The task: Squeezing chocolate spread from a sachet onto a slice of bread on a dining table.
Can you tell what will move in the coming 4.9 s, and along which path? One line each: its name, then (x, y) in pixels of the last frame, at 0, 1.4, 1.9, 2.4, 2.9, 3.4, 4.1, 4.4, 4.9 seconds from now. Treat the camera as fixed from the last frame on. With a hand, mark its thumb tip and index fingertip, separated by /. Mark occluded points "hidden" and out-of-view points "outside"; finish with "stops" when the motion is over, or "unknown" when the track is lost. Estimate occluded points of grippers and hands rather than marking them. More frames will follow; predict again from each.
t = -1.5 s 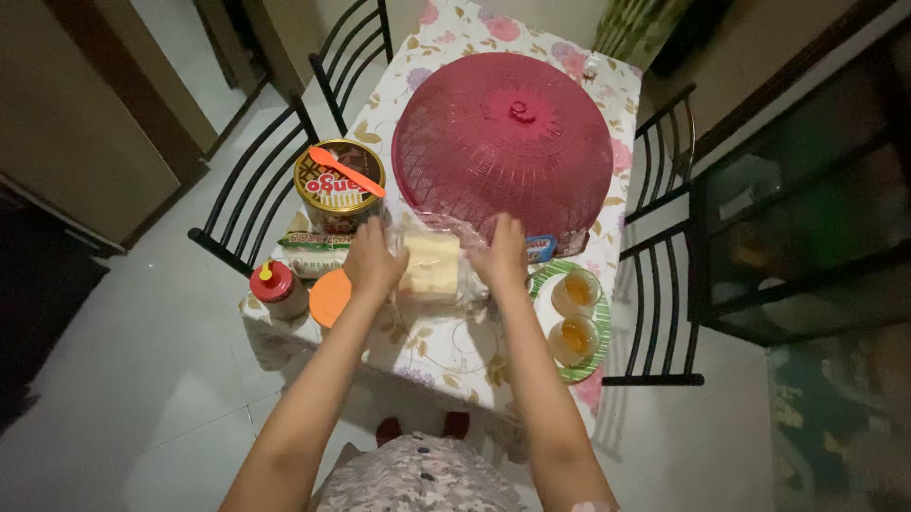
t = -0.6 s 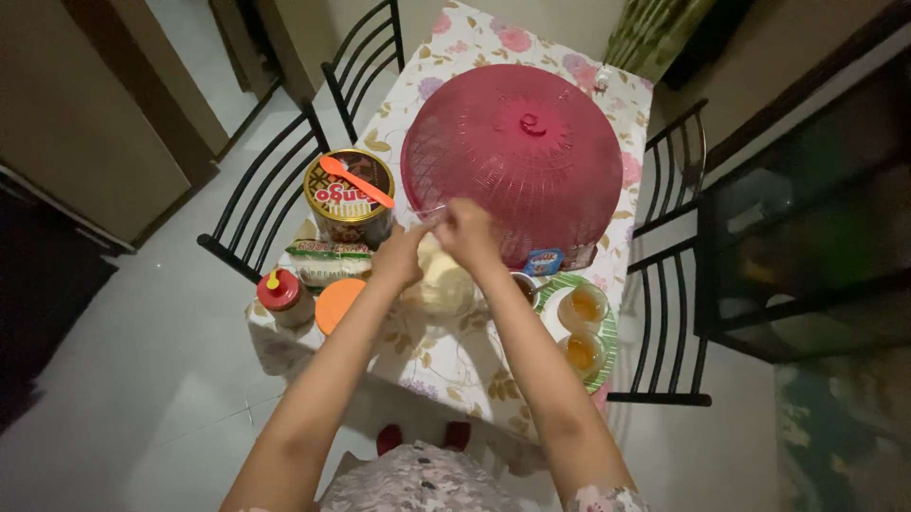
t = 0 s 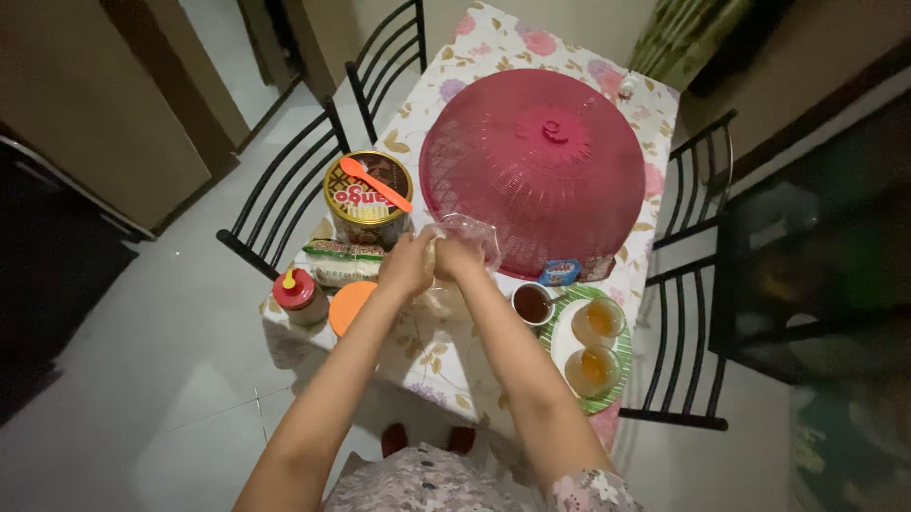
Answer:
slice of white bread: hidden (432, 255) (454, 244) (453, 241) (453, 251) (515, 273) (532, 259) (533, 259) (550, 254)
clear plastic bag of bread: (446, 270) (446, 293) (439, 279) stops
left hand: (430, 262)/(433, 232) (434, 265)/(427, 248) (436, 249)/(427, 242) (436, 244)/(425, 225) (436, 244)/(429, 232) (504, 268)/(512, 254) (514, 244)/(527, 243) (515, 244)/(525, 242) (532, 241)/(543, 239)
right hand: (440, 267)/(442, 247) (439, 261)/(441, 247) (472, 259)/(500, 224) (483, 255)/(485, 249) (482, 268)/(484, 260) (552, 284)/(545, 280) (550, 271)/(569, 261) (562, 283)/(581, 267) (584, 282)/(589, 281)

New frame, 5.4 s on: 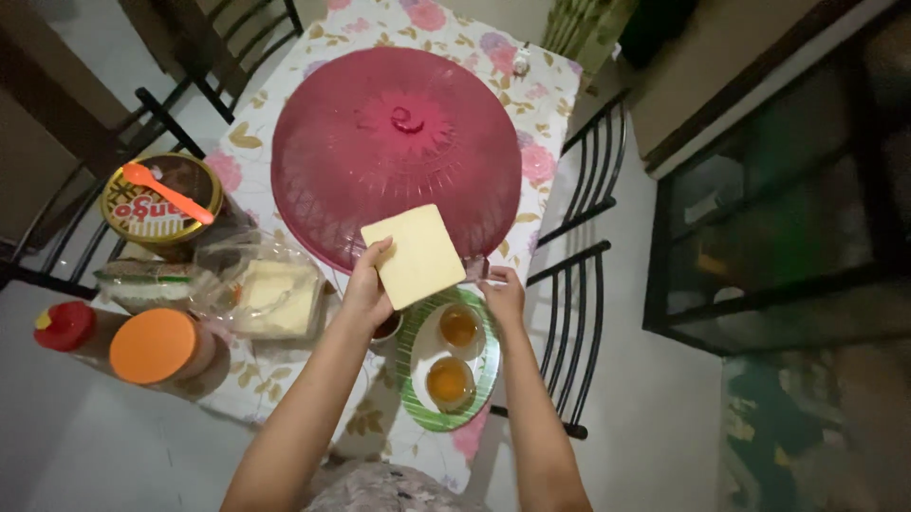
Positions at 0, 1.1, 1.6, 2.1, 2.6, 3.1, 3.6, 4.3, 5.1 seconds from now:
slice of white bread: (413, 256) (356, 262) (312, 279) (242, 292) (257, 300) (348, 305) (361, 296) (326, 296) (274, 266)
clear cup of amber drink: (458, 327) (463, 313) (369, 361) (313, 375) (306, 380) (298, 380) stops
clear cup of amber drink: (450, 383) (450, 383) (450, 383) (450, 383) (450, 383) (458, 372) (448, 375) (375, 388) (361, 391)
white mug of dark drink: (386, 326) (386, 326) (386, 326) (386, 326) (386, 326) (386, 326) (386, 326) (386, 326) (374, 310)
left hand: (386, 240)/(409, 239) (330, 242)/(357, 232) (297, 252)/(333, 242) (234, 257)/(279, 251) (248, 263)/(290, 252) (336, 265)/(371, 261) (345, 261)/(381, 257) (316, 261)/(352, 258) (261, 238)/(299, 231)
right hand: (480, 282)/(491, 269) (456, 329)/(473, 283) (368, 385)/(389, 331) (311, 396)/(341, 341) (305, 389)/(327, 346) (438, 371)/(494, 349) (433, 378)/(477, 351) (357, 403)/(394, 369) (391, 327)/(389, 276)

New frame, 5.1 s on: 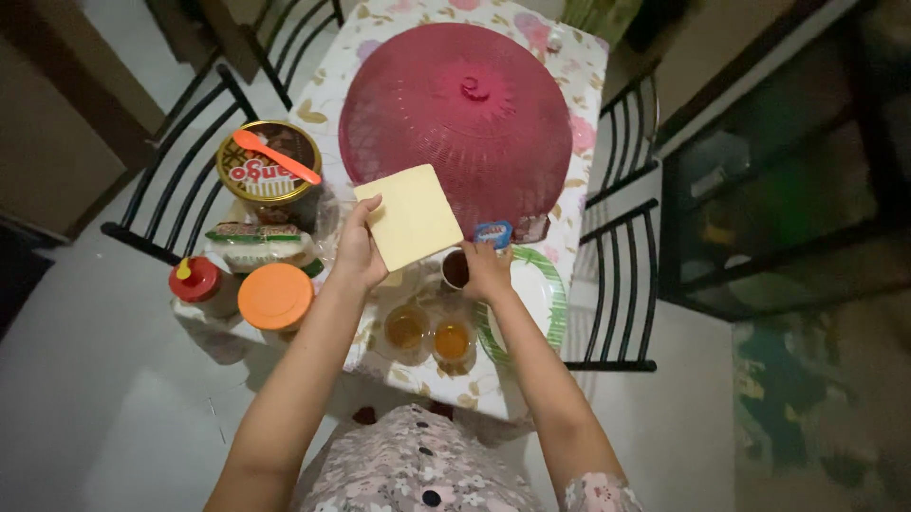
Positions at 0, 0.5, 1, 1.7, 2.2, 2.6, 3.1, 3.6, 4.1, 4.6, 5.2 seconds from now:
slice of white bread: (408, 216) (403, 217) (413, 228) (562, 281) (516, 322) (516, 305) (518, 297) (518, 297) (516, 306) (515, 309) (526, 310)
brown chocolate sachet: (531, 228) (531, 228) (531, 228) (531, 228) (531, 228) (531, 228) (519, 218) (563, 231) (541, 239) (532, 239) (544, 263)
left hand: (375, 197)/(401, 193) (367, 201)/(393, 196) (380, 209)/(402, 206) (516, 250)/(509, 240) (515, 248)/(514, 253) (498, 225)/(486, 213) (487, 216)/(477, 205) (533, 210)/(537, 235) (515, 227)/(516, 238) (505, 231)/(509, 238) (525, 251)/(525, 257)
right hand: (464, 288)/(462, 241) (449, 299)/(454, 247) (458, 294)/(453, 235) (568, 293)/(566, 271) (519, 327)/(516, 314) (517, 290)/(536, 280) (518, 229)/(524, 221) (547, 248)/(548, 245) (519, 309)/(539, 273) (519, 348)/(515, 281) (539, 290)/(525, 280)

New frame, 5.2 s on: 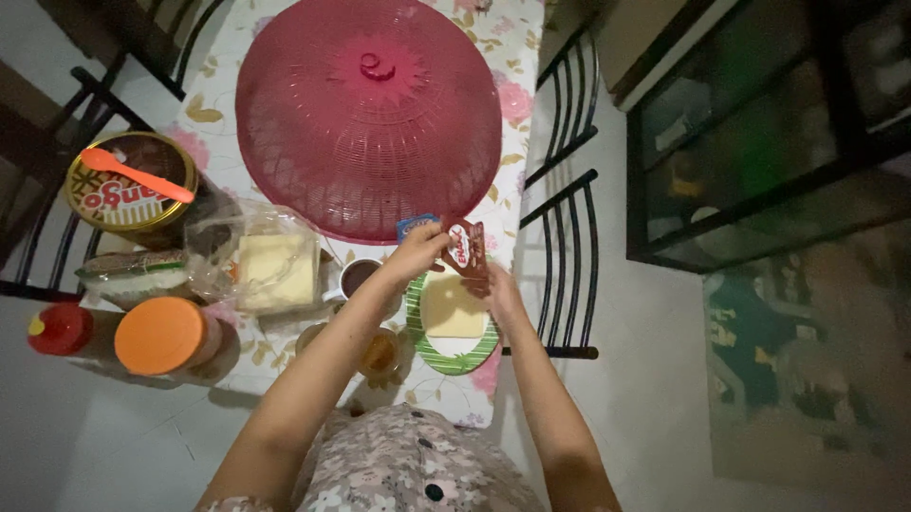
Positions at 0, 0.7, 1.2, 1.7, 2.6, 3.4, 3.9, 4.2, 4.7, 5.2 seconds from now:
brown chocolate sachet: (465, 250) (498, 276) (496, 279) (497, 278) (483, 272) (469, 276) (472, 263) (472, 251) stops
left hand: (454, 236)/(457, 242) (473, 264)/(462, 265) (469, 276)/(471, 263) (469, 275)/(468, 262) (458, 276)/(456, 264) (450, 284)/(451, 272) (454, 266)/(446, 256) (452, 255)/(448, 236) (449, 248)/(444, 230) (453, 242)/(448, 235)
right hand: (482, 272)/(469, 263) (506, 282)/(503, 282) (497, 284)/(494, 281) (491, 285)/(491, 276) (475, 284)/(480, 266) (466, 288)/(469, 273) (470, 265)/(471, 261) (469, 258)/(470, 251) (472, 256)/(478, 250) (472, 248)/(472, 248)

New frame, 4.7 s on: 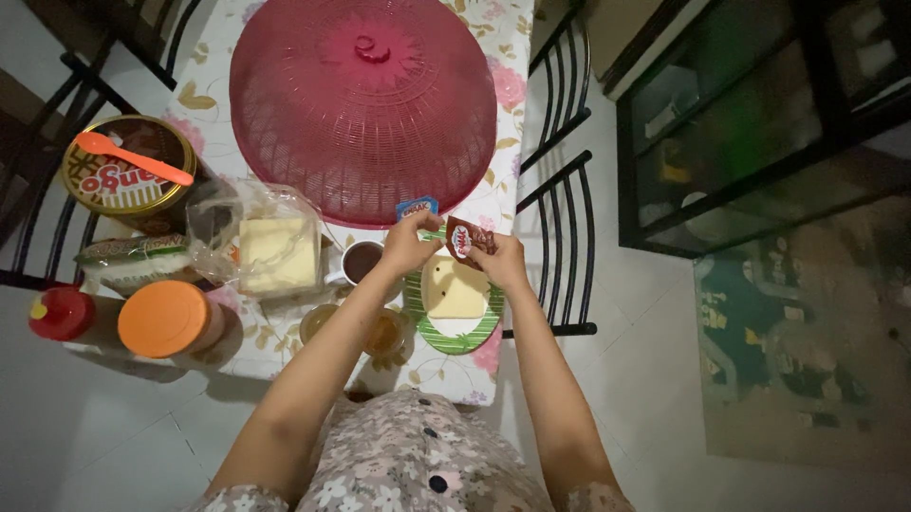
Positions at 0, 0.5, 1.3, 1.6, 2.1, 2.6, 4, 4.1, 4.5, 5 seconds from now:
brown chocolate sachet: (468, 240) (468, 241) (468, 241) (468, 243) (468, 245) (474, 246) (503, 245) (503, 246) (496, 245) (468, 243)
left hand: (443, 241)/(438, 223) (447, 235)/(442, 228) (447, 232)/(442, 224) (448, 233)/(443, 228) (452, 240)/(439, 236) (457, 239)/(446, 238) (483, 249)/(480, 237) (481, 250)/(479, 236) (477, 247)/(474, 236) (449, 240)/(440, 238)
right hand: (466, 249)/(472, 243) (466, 241)/(466, 241) (464, 248)/(467, 240) (467, 255)/(473, 247) (467, 244)/(466, 239) (483, 237)/(476, 241) (502, 257)/(506, 240) (501, 257)/(504, 242) (498, 255)/(500, 240) (468, 252)/(473, 239)

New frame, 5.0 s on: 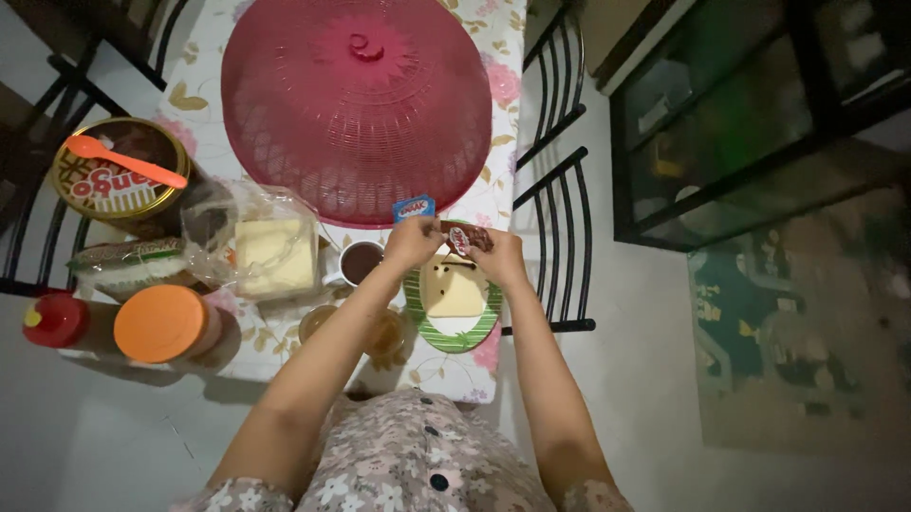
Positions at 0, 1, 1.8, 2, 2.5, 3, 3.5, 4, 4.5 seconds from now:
brown chocolate sachet: (465, 239) (499, 251) (470, 251) (484, 251) (499, 258) (470, 253) (473, 256) (503, 263) (488, 260)
left hand: (446, 236)/(437, 234) (478, 246)/(470, 246) (451, 244)/(441, 246) (466, 246)/(456, 249) (481, 251)/(471, 251) (452, 246)/(440, 248) (453, 250)/(442, 250) (484, 257)/(475, 258) (470, 252)/(459, 252)
right hand: (466, 248)/(470, 234) (498, 261)/(503, 246) (472, 258)/(475, 241) (484, 260)/(488, 244) (498, 268)/(502, 255) (471, 260)/(475, 244) (478, 265)/(481, 252) (504, 272)/(509, 257) (491, 269)/(495, 257)

